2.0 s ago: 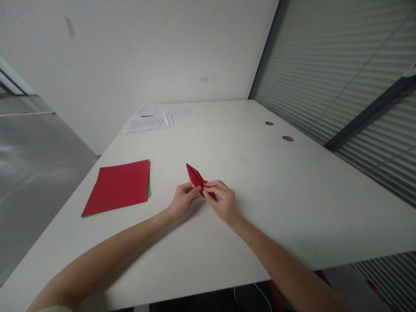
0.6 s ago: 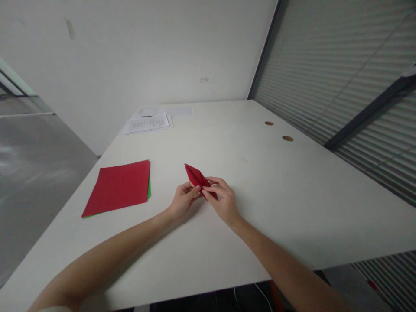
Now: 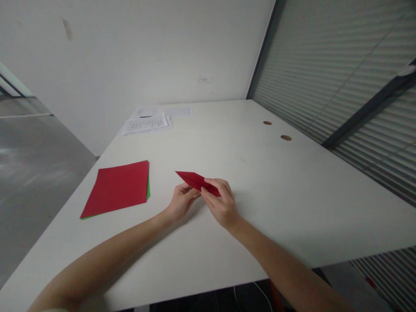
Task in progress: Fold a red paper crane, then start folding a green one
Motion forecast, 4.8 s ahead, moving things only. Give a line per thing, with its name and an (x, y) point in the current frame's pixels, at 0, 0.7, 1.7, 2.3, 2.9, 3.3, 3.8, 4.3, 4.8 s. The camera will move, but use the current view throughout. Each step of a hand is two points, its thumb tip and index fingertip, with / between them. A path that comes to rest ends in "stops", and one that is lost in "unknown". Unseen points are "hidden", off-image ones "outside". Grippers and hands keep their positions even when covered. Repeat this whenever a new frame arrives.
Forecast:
partly folded red paper crane: (198, 183) (203, 184) stops
left hand: (201, 188)/(203, 185) (196, 183)/(196, 178) (204, 192)/(210, 189) (201, 188)/(206, 188) (201, 188)/(204, 185) (200, 187)/(203, 187) (200, 185)/(205, 185) (200, 185)/(204, 186) (201, 186)/(203, 190)
right hand: (206, 194)/(197, 189) (211, 189)/(206, 183) (206, 188)/(208, 189) (208, 186)/(209, 183) (207, 185)/(210, 183) stops

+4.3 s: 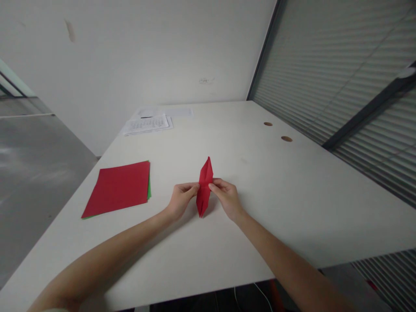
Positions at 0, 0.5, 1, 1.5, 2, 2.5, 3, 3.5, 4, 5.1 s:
left hand: (201, 185)/(205, 186) (203, 186)/(204, 190) (206, 191)/(204, 191) (206, 192)/(202, 191) (206, 191)/(199, 183) (205, 189)/(200, 186) (206, 191)/(203, 184) (205, 186)/(205, 189) (202, 181)/(203, 184) (205, 188)/(204, 187)
right hand: (208, 184)/(207, 184) (210, 183)/(208, 183) (209, 185)/(206, 182) (206, 188)/(206, 187) (207, 187)/(207, 187) (206, 188)/(207, 185) (205, 187)/(207, 188) (205, 189)/(207, 191) (202, 192)/(207, 195) (204, 189)/(207, 195)

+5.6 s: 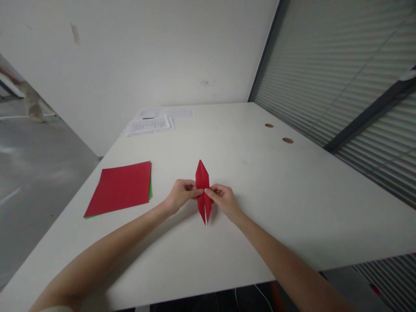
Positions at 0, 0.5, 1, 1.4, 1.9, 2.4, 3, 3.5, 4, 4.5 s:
partly folded red paper crane: (203, 192) (206, 191) (206, 192) (208, 196) (211, 200) (211, 197) (208, 193) (207, 192) stops
left hand: (206, 191)/(205, 190) (207, 194)/(203, 196) (209, 195)/(205, 199) (212, 200)/(209, 204) (216, 208)/(215, 212) (216, 202)/(216, 207) (213, 196)/(211, 202) (207, 191)/(205, 189) (202, 189)/(200, 188) (204, 186)/(203, 185)
right hand: (205, 189)/(208, 196) (206, 188)/(210, 195) (206, 188)/(211, 194) (206, 189)/(207, 193) (209, 186)/(211, 191) (211, 184)/(210, 186) (207, 188)/(207, 192) (207, 188)/(206, 187) (207, 188)/(212, 188) (205, 192)/(208, 189)

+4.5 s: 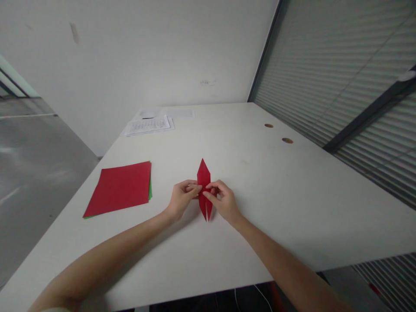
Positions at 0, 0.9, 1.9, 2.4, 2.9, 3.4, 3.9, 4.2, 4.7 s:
partly folded red paper crane: (205, 190) (206, 189) (208, 193) (213, 185) (205, 193) (206, 194) (206, 193) (207, 193) (209, 189)
left hand: (204, 186)/(203, 185) (205, 188)/(202, 182) (204, 199)/(206, 184) (199, 180)/(184, 157) (206, 188)/(202, 188) (207, 189)/(202, 190) (207, 189)/(203, 190) (208, 190)/(203, 186) (210, 199)/(207, 182)
right hand: (205, 192)/(208, 189) (208, 187)/(208, 190) (219, 180)/(221, 173) (215, 184)/(216, 184) (205, 192)/(208, 192) (206, 191)/(210, 194) (206, 190)/(211, 194) stops

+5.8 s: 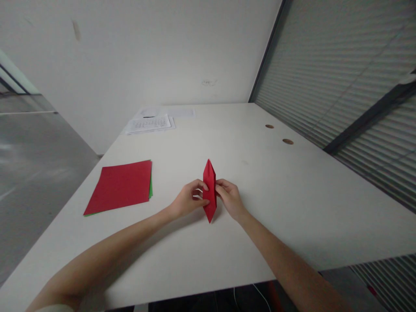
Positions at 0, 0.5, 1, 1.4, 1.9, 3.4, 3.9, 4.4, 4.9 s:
left hand: (211, 202)/(206, 192) (210, 190)/(205, 191) (205, 184)/(202, 185) (208, 189)/(204, 190) (208, 188)/(207, 193) (207, 190)/(202, 189) (205, 194)/(208, 186) (202, 198)/(210, 188) (204, 190)/(205, 184)

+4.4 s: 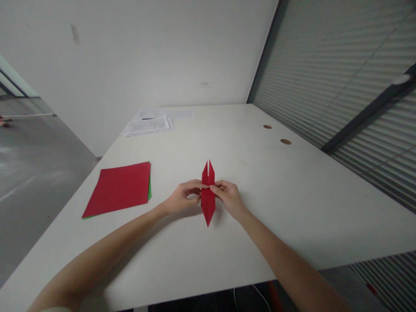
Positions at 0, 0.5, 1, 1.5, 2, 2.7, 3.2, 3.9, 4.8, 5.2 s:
partly folded red paper crane: (208, 192) (205, 191) (205, 191) (206, 192) (206, 194) (206, 195) (206, 197) (203, 199) (204, 201) (204, 204)
left hand: (202, 199)/(210, 188) (203, 191)/(205, 185) (204, 193)/(206, 187) (205, 191)/(207, 193) (207, 190)/(207, 180) (208, 193)/(206, 192) (206, 191)/(205, 192) (203, 184)/(200, 184) (198, 177)/(200, 180) (200, 178)/(204, 181)
right hand: (210, 186)/(210, 187) (212, 189)/(208, 188) (211, 195)/(206, 188) (210, 189)/(208, 190) (209, 187)/(211, 188) (208, 188)/(210, 190) (208, 188)/(210, 192) (201, 195)/(204, 199) (201, 198)/(206, 202) (204, 192)/(205, 203)

